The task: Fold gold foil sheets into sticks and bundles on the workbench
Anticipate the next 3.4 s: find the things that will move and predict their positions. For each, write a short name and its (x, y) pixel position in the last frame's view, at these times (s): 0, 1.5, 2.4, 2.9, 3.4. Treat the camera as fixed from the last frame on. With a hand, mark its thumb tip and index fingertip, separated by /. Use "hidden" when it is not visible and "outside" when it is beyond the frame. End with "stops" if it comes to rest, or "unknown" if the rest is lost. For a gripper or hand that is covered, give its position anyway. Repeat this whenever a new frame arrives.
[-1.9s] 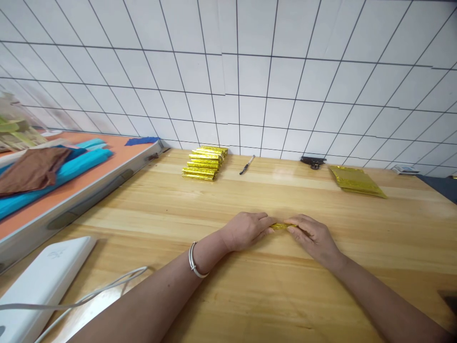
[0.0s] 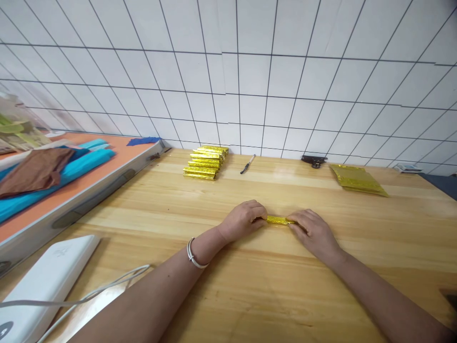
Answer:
left hand: (266, 221)/(267, 221) (258, 214)/(258, 214) stops

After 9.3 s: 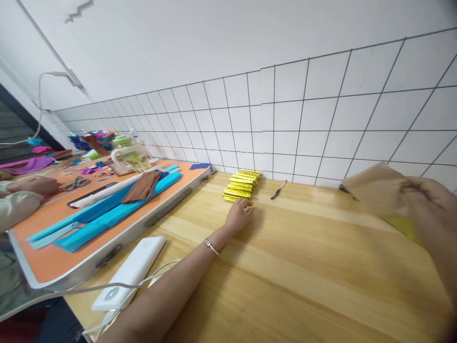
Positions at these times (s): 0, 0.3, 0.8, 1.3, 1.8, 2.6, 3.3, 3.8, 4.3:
gold foil sheet with beige backing: hidden (303, 221) (294, 224) (295, 230) (293, 240) (303, 248) (300, 247) (293, 245) (298, 247)
left hand: (253, 208)/(253, 205) (275, 213)/(278, 204) (279, 221)/(277, 214) (277, 219)/(278, 218) (278, 220)/(278, 220) (296, 254)/(305, 243) (292, 257)/(294, 231) (292, 258)/(294, 231) (291, 268)/(297, 243)

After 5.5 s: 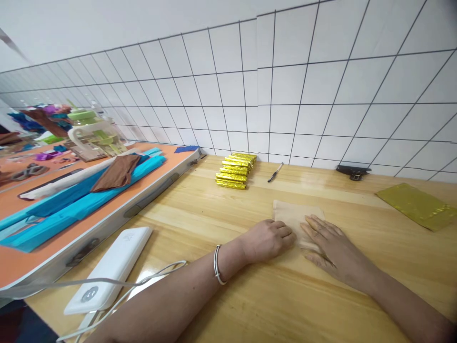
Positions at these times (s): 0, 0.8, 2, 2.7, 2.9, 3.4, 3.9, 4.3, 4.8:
gold foil sheet with beige backing: (299, 229) (300, 221) (301, 229) (302, 228) (300, 227) (301, 228) (302, 231) (316, 217) (322, 219)
left hand: (291, 243)/(294, 240) (286, 231)/(291, 228) (284, 216)/(282, 218) (286, 215)/(282, 214) (285, 217)/(281, 217) (284, 218)/(283, 219) (288, 221)/(287, 221) (294, 210)/(302, 197) (301, 209)/(296, 194)
right hand: (309, 255)/(302, 227) (321, 234)/(315, 237) (322, 229)/(326, 229) (324, 224)/(328, 226) (326, 225)/(328, 227) (325, 226)/(325, 228) (325, 228)/(327, 231) (346, 220)/(347, 216) (350, 222)/(342, 219)

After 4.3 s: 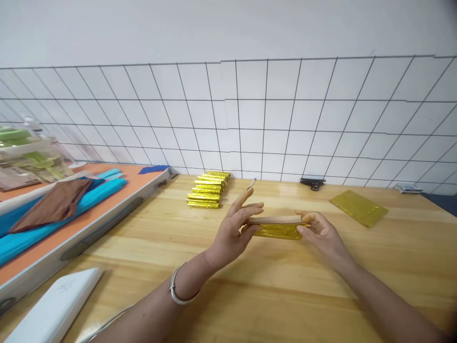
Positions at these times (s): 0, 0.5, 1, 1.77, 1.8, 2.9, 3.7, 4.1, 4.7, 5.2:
gold foil sheet with beige backing: (277, 228) (282, 230) (277, 231) (277, 235) (278, 236) (277, 237) (277, 235) (276, 236) (274, 244) (274, 241)
left hand: (256, 225)/(262, 212) (262, 222)/(259, 209) (255, 218)/(258, 227) (251, 221)/(254, 229) (251, 221)/(254, 229) (253, 223)/(253, 234) (252, 221)/(253, 229) (251, 221)/(254, 226) (256, 232)/(255, 227) (287, 279)/(290, 247)
right hand: (301, 227)/(303, 223) (302, 228)/(298, 226) (299, 230)/(292, 227) (300, 233)/(299, 237) (300, 232)/(299, 237) (303, 230)/(302, 233) (303, 233)/(301, 233) (303, 235)/(302, 235) (295, 236)/(298, 241) (295, 236)/(298, 240)

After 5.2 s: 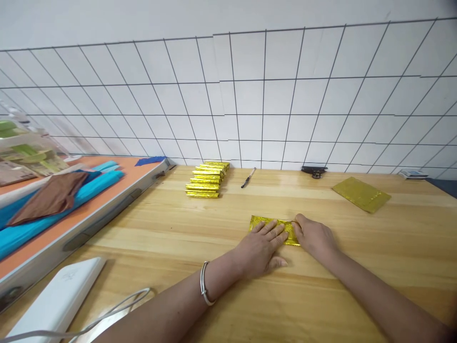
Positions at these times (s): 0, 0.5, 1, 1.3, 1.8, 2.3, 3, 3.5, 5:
left hand: (288, 265)/(291, 235) (289, 267)/(289, 236) (277, 276)/(280, 231) (263, 251)/(264, 230) (282, 255)/(280, 222) (281, 265)/(279, 226) (269, 278)/(276, 240) (274, 281)/(277, 243) (270, 273)/(275, 243)
right hand: (296, 224)/(299, 228) (284, 234)/(281, 221) (273, 256)/(273, 224) (273, 257)/(272, 227) (273, 253)/(271, 225) (281, 266)/(275, 237) unknown

